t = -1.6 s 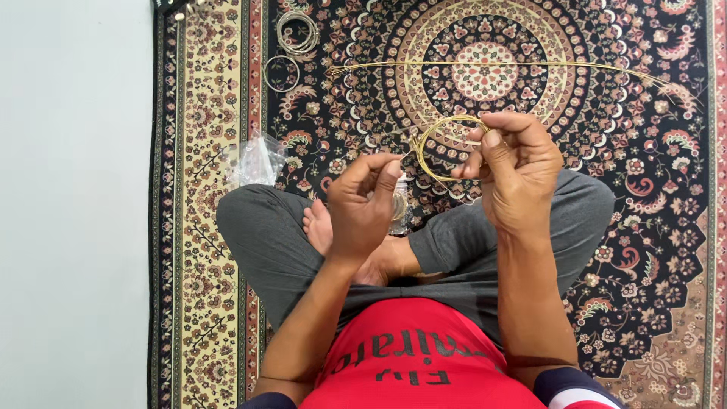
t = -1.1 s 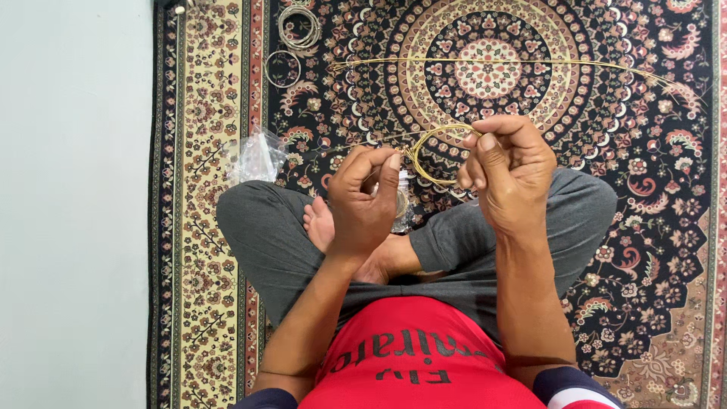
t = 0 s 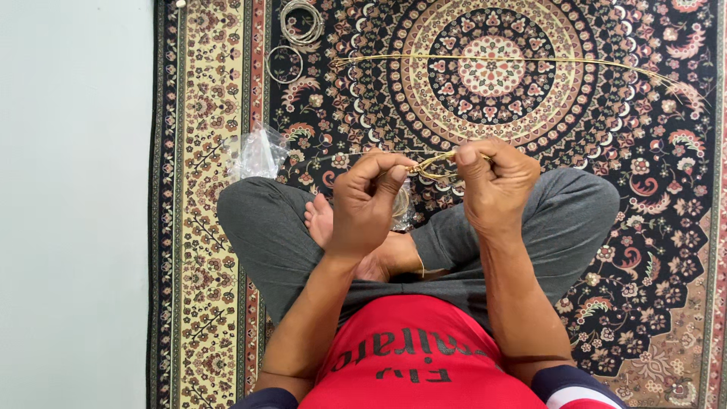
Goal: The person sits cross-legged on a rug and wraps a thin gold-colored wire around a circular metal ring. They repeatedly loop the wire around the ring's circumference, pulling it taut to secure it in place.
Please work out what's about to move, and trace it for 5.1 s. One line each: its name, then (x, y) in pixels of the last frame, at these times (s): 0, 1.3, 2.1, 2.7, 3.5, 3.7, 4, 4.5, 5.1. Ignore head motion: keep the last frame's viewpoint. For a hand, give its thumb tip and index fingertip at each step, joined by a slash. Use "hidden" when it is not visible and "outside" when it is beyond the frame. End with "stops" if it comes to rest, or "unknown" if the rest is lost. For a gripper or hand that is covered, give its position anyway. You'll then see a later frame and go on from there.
coil of gold guitar strings: (441, 166) (440, 157) (431, 165) (430, 164) (425, 184) (426, 184) (419, 182) stops
left hand: (403, 165)/(413, 166) (403, 163)/(409, 161) (389, 154)/(398, 155) (397, 159)/(401, 145) (403, 169)/(412, 172) (404, 170)/(413, 174) (399, 169)/(408, 173) (396, 167)/(405, 171) (400, 170)/(409, 176)
right hand: (462, 144)/(459, 158) (461, 125)/(442, 139) (455, 136)/(429, 146) (458, 135)/(432, 141) (431, 153)/(422, 163) (431, 150)/(426, 166) (430, 160)/(425, 173) (431, 156)/(422, 161) (430, 161)/(423, 161)

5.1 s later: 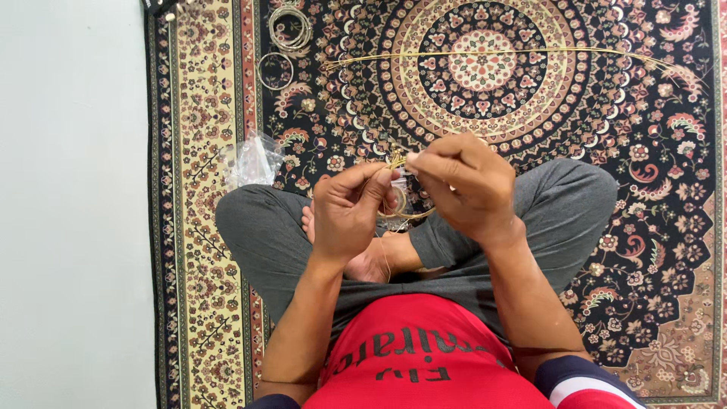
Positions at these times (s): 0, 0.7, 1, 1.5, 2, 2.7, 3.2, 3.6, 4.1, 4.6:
coil of gold guitar strings: (409, 187) (417, 206) (421, 208) (416, 196) (420, 195) (426, 180) (407, 151) (399, 151) (404, 158) (407, 158)
left hand: (390, 171)/(400, 177) (396, 191)/(403, 197) (398, 192)/(404, 199) (388, 183)/(397, 185) (385, 181)/(395, 181) (387, 181)/(401, 170) (389, 179)/(384, 158) (375, 173)/(377, 157) (369, 172)/(382, 163) (367, 166)/(377, 162)
right hand: (418, 161)/(411, 162) (424, 176)/(417, 190) (429, 181)/(418, 189) (434, 175)/(442, 158) (440, 162)/(429, 168) (453, 149)/(444, 142) (417, 190)/(425, 160) (424, 173)/(423, 156) (441, 148)/(434, 141) (447, 148)/(440, 138)

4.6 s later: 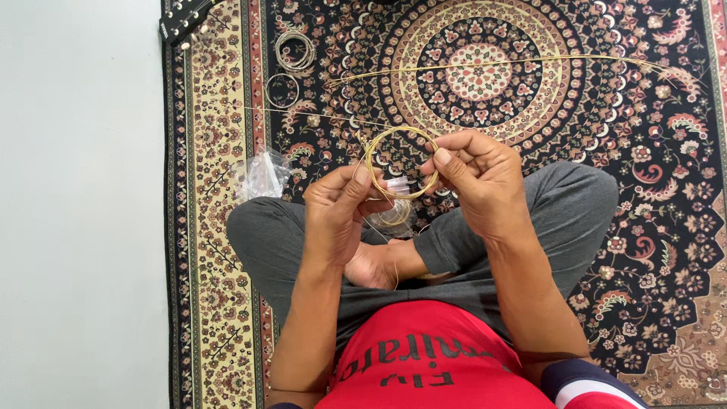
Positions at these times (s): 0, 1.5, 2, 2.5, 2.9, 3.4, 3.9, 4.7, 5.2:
coil of gold guitar strings: (403, 162) (383, 142) (381, 164) (397, 173) (407, 171) (408, 166) (402, 186) (398, 184) (395, 183)
left hand: (366, 171)/(376, 168) (370, 171)/(374, 169) (367, 170)/(382, 177) (344, 173)/(355, 167) (355, 173)/(348, 159) (381, 177)/(366, 161) (377, 172)/(382, 164) (359, 165)/(379, 153) (373, 176)/(382, 154)
right hand: (440, 151)/(434, 143) (408, 178)/(420, 148) (396, 186)/(392, 187) (419, 160)/(413, 165) (438, 152)/(432, 158) (444, 152)/(436, 158) (420, 165)/(425, 140) (409, 152)/(406, 141) (405, 153)/(404, 140)

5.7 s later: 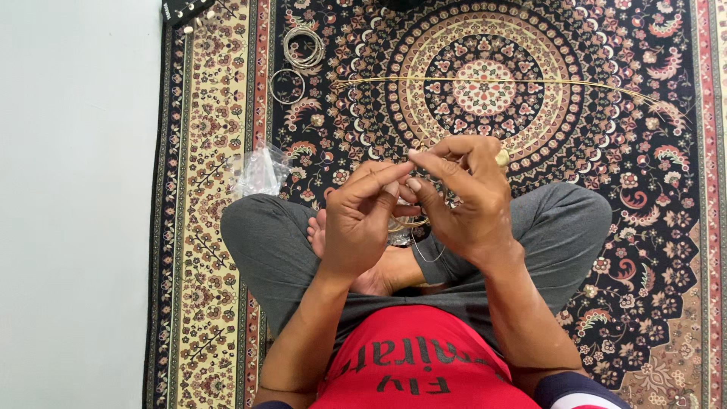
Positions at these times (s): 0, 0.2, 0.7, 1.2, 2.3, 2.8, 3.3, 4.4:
coil of gold guitar strings: (417, 199) (415, 200) (414, 194) (414, 196) (404, 195) stops
left hand: (396, 182)/(409, 164) (401, 186)/(412, 170) (395, 183)/(391, 162) (398, 187)/(391, 162) (392, 186)/(392, 174) (387, 180)/(390, 171) (381, 179)/(390, 170) (378, 179)/(384, 173)
right hand: (415, 172)/(410, 151) (414, 175)/(411, 158) (415, 171)/(412, 171) (419, 175)/(420, 175) (418, 175)/(416, 178) (414, 180)/(411, 179) (404, 176)/(395, 175) (407, 178)/(405, 188)

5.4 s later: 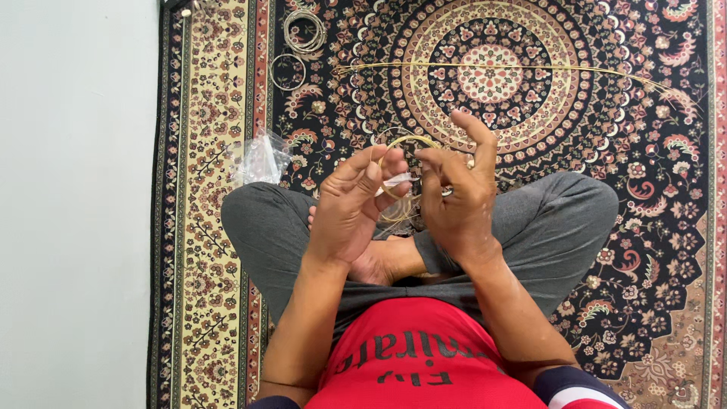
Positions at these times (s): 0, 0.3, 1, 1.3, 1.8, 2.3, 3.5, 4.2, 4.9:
coil of gold guitar strings: (411, 167) (411, 163) (424, 163) (430, 153) (427, 164) (427, 181) (426, 189) (443, 180) (466, 161)
left hand: (378, 168)/(385, 150) (369, 163)/(377, 150) (295, 143)/(301, 113) (373, 167)/(368, 140) (406, 173)/(416, 164) (409, 183)/(412, 166) (401, 185)/(407, 168) (413, 179)/(411, 151) (407, 155)/(418, 151)
right hand: (436, 158)/(419, 151) (434, 150)/(431, 147) (447, 144)/(439, 142) (451, 143)/(451, 140) (459, 150)/(466, 138) (431, 148)/(429, 151) (442, 152)/(441, 163) (441, 158)/(452, 137) (491, 135)/(493, 129)

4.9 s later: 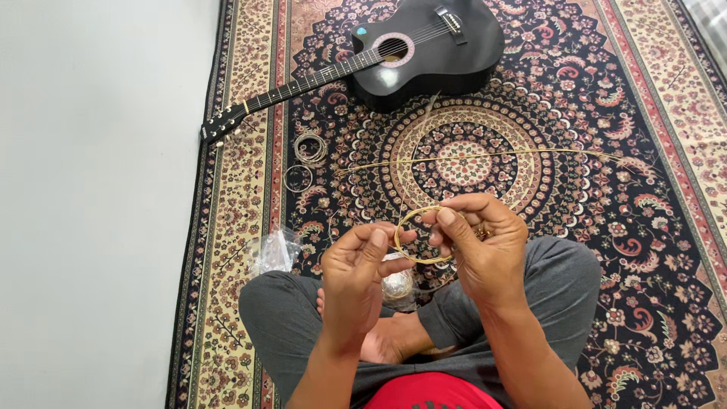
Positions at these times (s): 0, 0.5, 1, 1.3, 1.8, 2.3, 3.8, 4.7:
coil of gold guitar strings: (428, 234) (428, 230) (420, 235) (417, 242) (412, 243) (408, 239) (413, 257) (408, 251)
left hand: (382, 234)/(392, 230) (397, 241)/(391, 230) (385, 234)/(389, 227) (380, 234)/(388, 227) (374, 233)/(381, 224) (372, 236)/(377, 223) (374, 238)/(379, 229) (374, 237)/(377, 229)
right hand: (442, 214)/(444, 209) (444, 208)/(448, 203) (436, 215)/(435, 208) (430, 224)/(426, 215) (444, 229)/(422, 211) (429, 218)/(428, 212) (440, 253)/(435, 261) (440, 225)/(436, 234)

